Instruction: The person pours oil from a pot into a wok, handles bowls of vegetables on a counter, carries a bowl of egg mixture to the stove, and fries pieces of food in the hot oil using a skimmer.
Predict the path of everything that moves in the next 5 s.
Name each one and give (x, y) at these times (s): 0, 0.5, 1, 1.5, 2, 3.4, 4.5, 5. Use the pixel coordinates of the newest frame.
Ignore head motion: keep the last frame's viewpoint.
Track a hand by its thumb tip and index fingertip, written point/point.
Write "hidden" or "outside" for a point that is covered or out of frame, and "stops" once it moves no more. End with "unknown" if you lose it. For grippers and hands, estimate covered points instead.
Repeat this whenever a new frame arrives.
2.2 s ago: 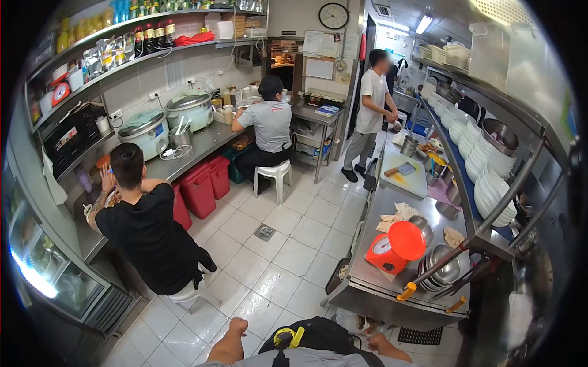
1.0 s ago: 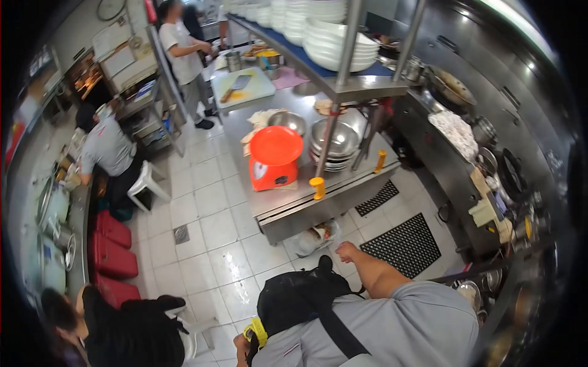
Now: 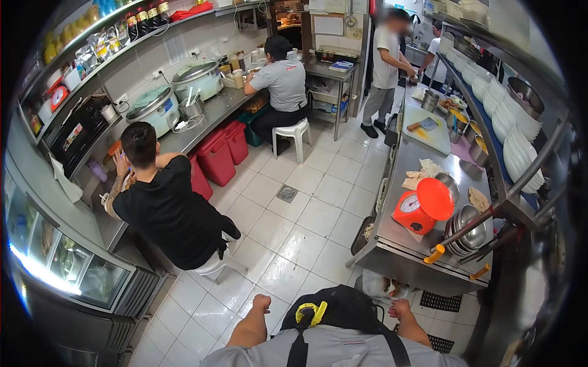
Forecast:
right hand: (392, 302)/(393, 302) (391, 304)/(393, 303) (390, 304)/(391, 303) (389, 300)/(390, 301) (390, 301)/(391, 301) (392, 268)/(385, 271) (495, 251)/(454, 254) (361, 264)/(358, 255)

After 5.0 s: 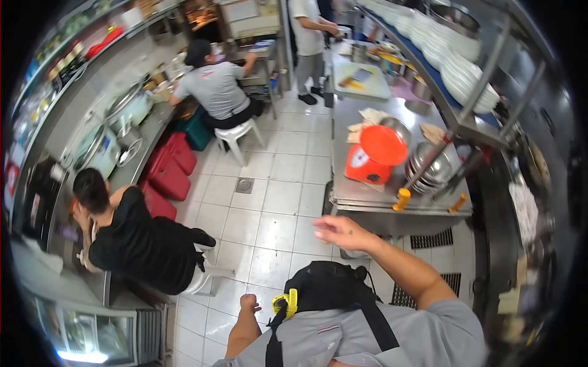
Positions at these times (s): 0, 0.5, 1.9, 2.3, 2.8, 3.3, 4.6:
left hand: (254, 297)/(253, 295) (257, 295)/(256, 292) (257, 297)/(256, 294) (256, 295)/(255, 293) (256, 295)/(256, 293) (249, 297)/(248, 295) (225, 226)/(225, 227)
right hand: (319, 235)/(315, 226) (366, 258)/(367, 259) (371, 262)/(372, 263) (371, 263)/(372, 264) (371, 262)/(372, 263) (357, 245)/(357, 247) (306, 153)/(309, 153)

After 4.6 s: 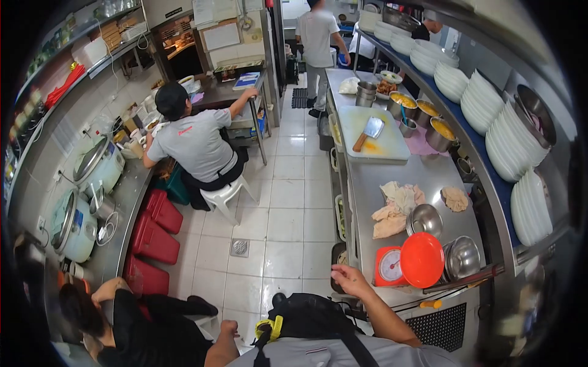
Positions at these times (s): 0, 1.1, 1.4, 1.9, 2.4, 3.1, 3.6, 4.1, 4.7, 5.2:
left hand: (235, 325)/(235, 323) (226, 268)/(228, 268) stops
right hand: (333, 274)/(333, 268) (331, 321)/(332, 324) (330, 326)/(330, 329) (327, 327)/(329, 328) (327, 329)/(330, 330) (332, 324)/(331, 328) (332, 327)/(332, 330) (332, 324)/(332, 327) stops

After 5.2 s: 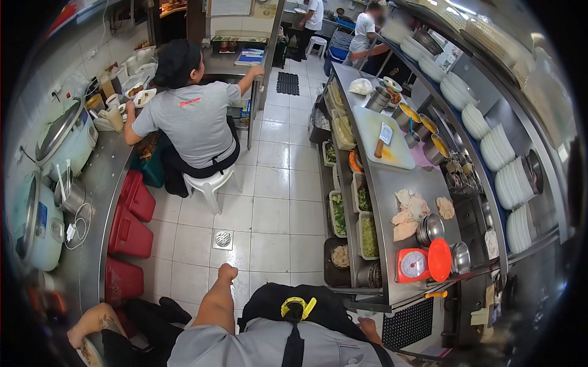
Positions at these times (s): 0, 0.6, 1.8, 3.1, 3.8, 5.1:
left hand: (233, 272)/(232, 272) (231, 263)/(229, 263) (250, 168)/(249, 172) (273, 193)/(274, 193) (404, 335)/(400, 338) (467, 300)/(465, 303)
right hand: (358, 317)/(358, 319) (351, 306)/(351, 309) (343, 212)/(343, 217) (264, 321)/(258, 320) outside/(265, 365) (460, 337)/(455, 337)

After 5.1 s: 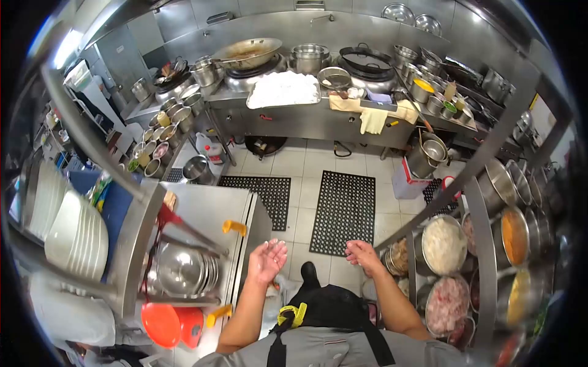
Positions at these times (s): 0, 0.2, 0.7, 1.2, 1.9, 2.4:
left hand: (267, 244)/(275, 243) (271, 201)/(277, 200) (270, 159)/(275, 158) (285, 206)/(284, 212) (285, 187)/(286, 190) (330, 210)/(330, 210)
right hand: (350, 244)/(347, 246) (345, 205)/(343, 210) (382, 195)/(382, 199) (372, 153)/(373, 157) (370, 134)/(372, 139) (393, 139)/(394, 143)

